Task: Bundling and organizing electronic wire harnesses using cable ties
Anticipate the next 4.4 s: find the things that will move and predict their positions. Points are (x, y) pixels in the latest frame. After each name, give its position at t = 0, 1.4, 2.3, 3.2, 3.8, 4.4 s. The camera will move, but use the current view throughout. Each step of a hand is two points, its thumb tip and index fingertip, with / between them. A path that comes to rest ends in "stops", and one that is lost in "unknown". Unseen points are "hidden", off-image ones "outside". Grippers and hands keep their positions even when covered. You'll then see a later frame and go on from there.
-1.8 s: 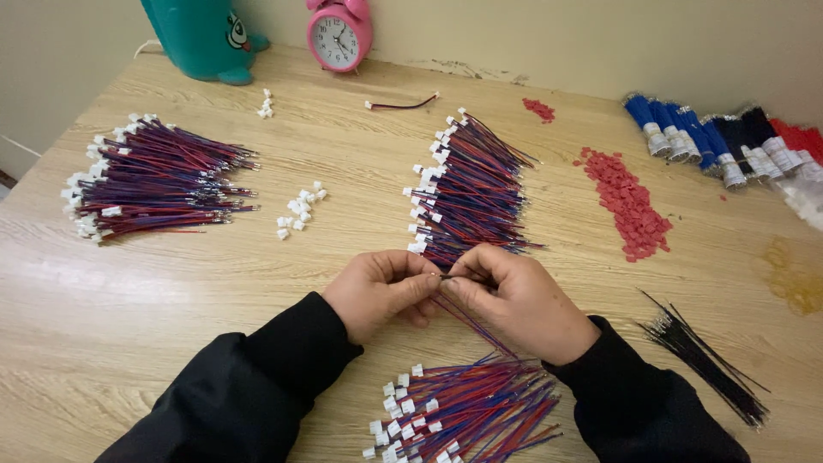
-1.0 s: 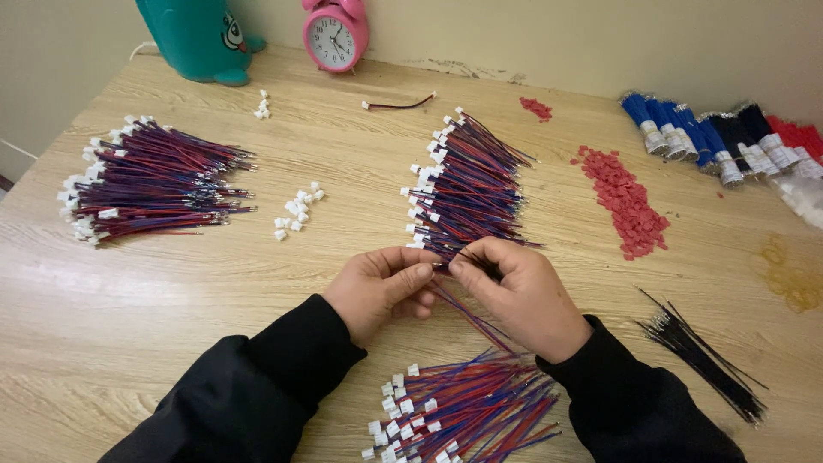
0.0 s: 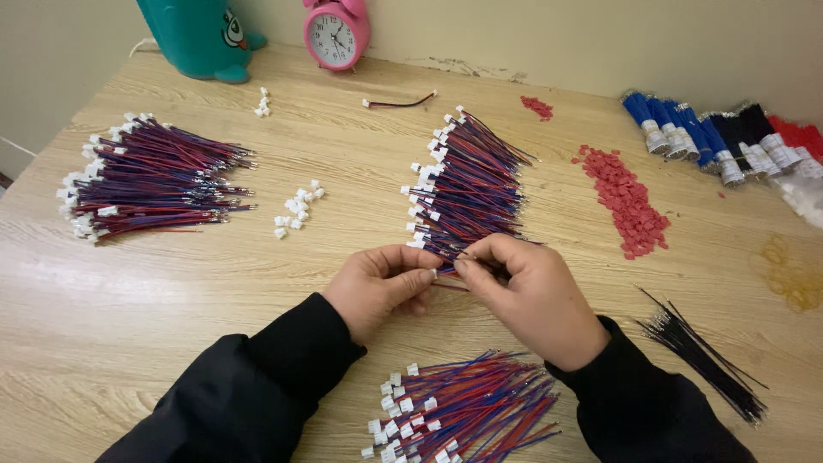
red and blue wire harness with white connector: (453, 280) (454, 273) (476, 193) hidden hidden hidden
red and blue wire harness with white connector: (453, 288) (459, 304) (459, 274) (449, 270) (452, 281) (453, 284)
few thin black wires: (484, 265) (479, 272) (495, 198) (459, 267) (471, 272) (474, 276)
left hand: (432, 275)/(434, 266) (427, 271)/(432, 264) (422, 259)/(429, 234) (431, 268)/(434, 254) stops
right hand: (466, 263)/(460, 267) (459, 271)/(458, 274) (478, 197)/(473, 191) (452, 277)/(452, 270) (461, 277)/(462, 275) (450, 279)/(449, 280)

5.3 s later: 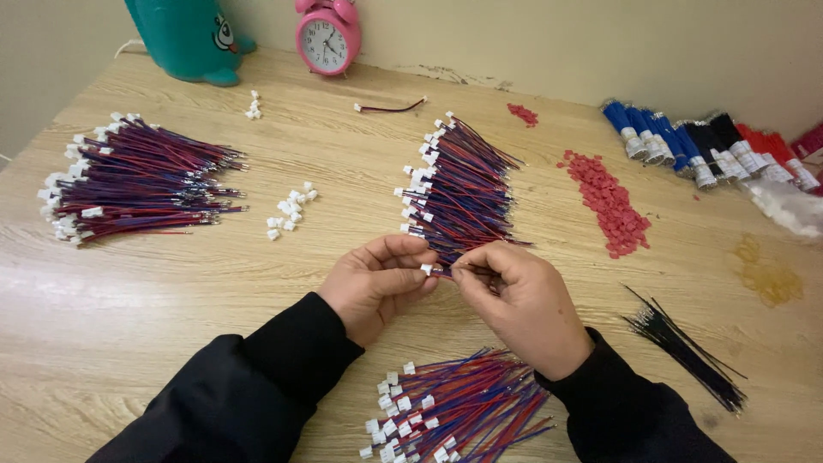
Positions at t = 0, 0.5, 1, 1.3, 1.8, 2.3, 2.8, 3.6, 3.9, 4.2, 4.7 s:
red and blue wire harness with white connector: (446, 273) (450, 274) (453, 278) (458, 251) hidden hidden hidden hidden hidden hidden hidden
red and blue wire harness with white connector: hidden hidden hidden hidden hidden (456, 319) (463, 286) (442, 275) stops
few thin black wires: (472, 270) (474, 268) (470, 272) (468, 301) (465, 347) (497, 319) (499, 266) (459, 268) (462, 269) stops
left hand: (427, 276)/(425, 246) (427, 280)/(425, 248) (436, 283)/(434, 253) (428, 256)/(430, 229) (433, 275)/(443, 264) (433, 295)/(438, 305) (420, 278)/(433, 273) (419, 262)/(428, 256) (416, 260)/(427, 257) (420, 262)/(429, 258) (424, 264)/(430, 259)
right hand: (459, 275)/(453, 273) (461, 273)/(457, 268) (450, 273)/(449, 273) (481, 250)/(469, 236) (449, 367)/(460, 358) (479, 337)/(492, 334) (512, 274)/(488, 267) (452, 269)/(452, 271) (451, 269)/(452, 274) (454, 268)/(456, 279) (449, 271)/(449, 279)

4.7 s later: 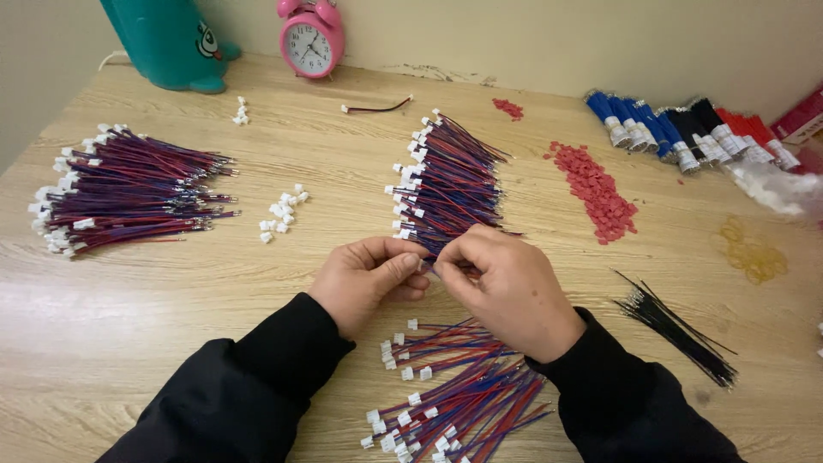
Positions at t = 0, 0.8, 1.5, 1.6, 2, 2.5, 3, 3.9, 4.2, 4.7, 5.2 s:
red and blue wire harness with white connector: (435, 269) (442, 240) hidden hidden hidden hidden hidden hidden hidden hidden hidden
bunch of black wires: hidden (652, 304) (663, 312) (700, 314) (752, 283) (718, 277) outside (516, 277) (501, 272) (478, 263) (475, 264)
left hand: (416, 259)/(422, 254) (410, 231)/(420, 205) (406, 254)/(414, 236) (405, 254)/(413, 237) (413, 247)/(421, 232) (433, 253)/(445, 224) (498, 294)/(491, 235) (455, 245)/(444, 202) (515, 261)/(520, 216) (420, 335)/(422, 311) (417, 331)/(415, 318)
right hand: (440, 263)/(440, 271) (630, 312)/(643, 282) (670, 316)/(679, 322) (693, 313)/(697, 313) (745, 283)/(743, 278) (701, 269)/(690, 265) outside/(798, 231) (503, 285)/(503, 301) (466, 304)/(453, 292) (458, 271)/(458, 266) (452, 267)/(445, 265)

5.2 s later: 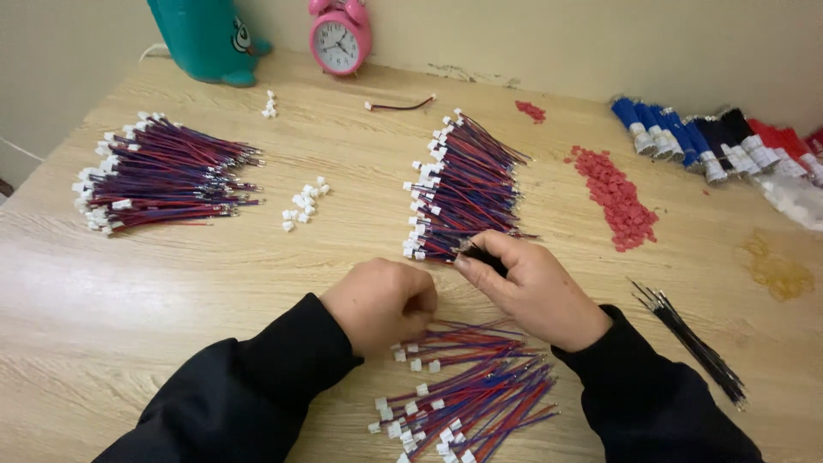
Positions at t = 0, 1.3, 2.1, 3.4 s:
bunch of black wires: (486, 258) (490, 255) (477, 247) (533, 203)
red and blue wire harness with white connector: (460, 325) (464, 295) (452, 260) (468, 232)
left hand: (427, 322)/(425, 310) (428, 290)/(434, 277) (435, 267)/(439, 250) (430, 233)/(436, 224)
right hand: (463, 261)/(457, 259) (467, 263)/(463, 260) (464, 256)/(461, 247) (518, 200)/(505, 194)

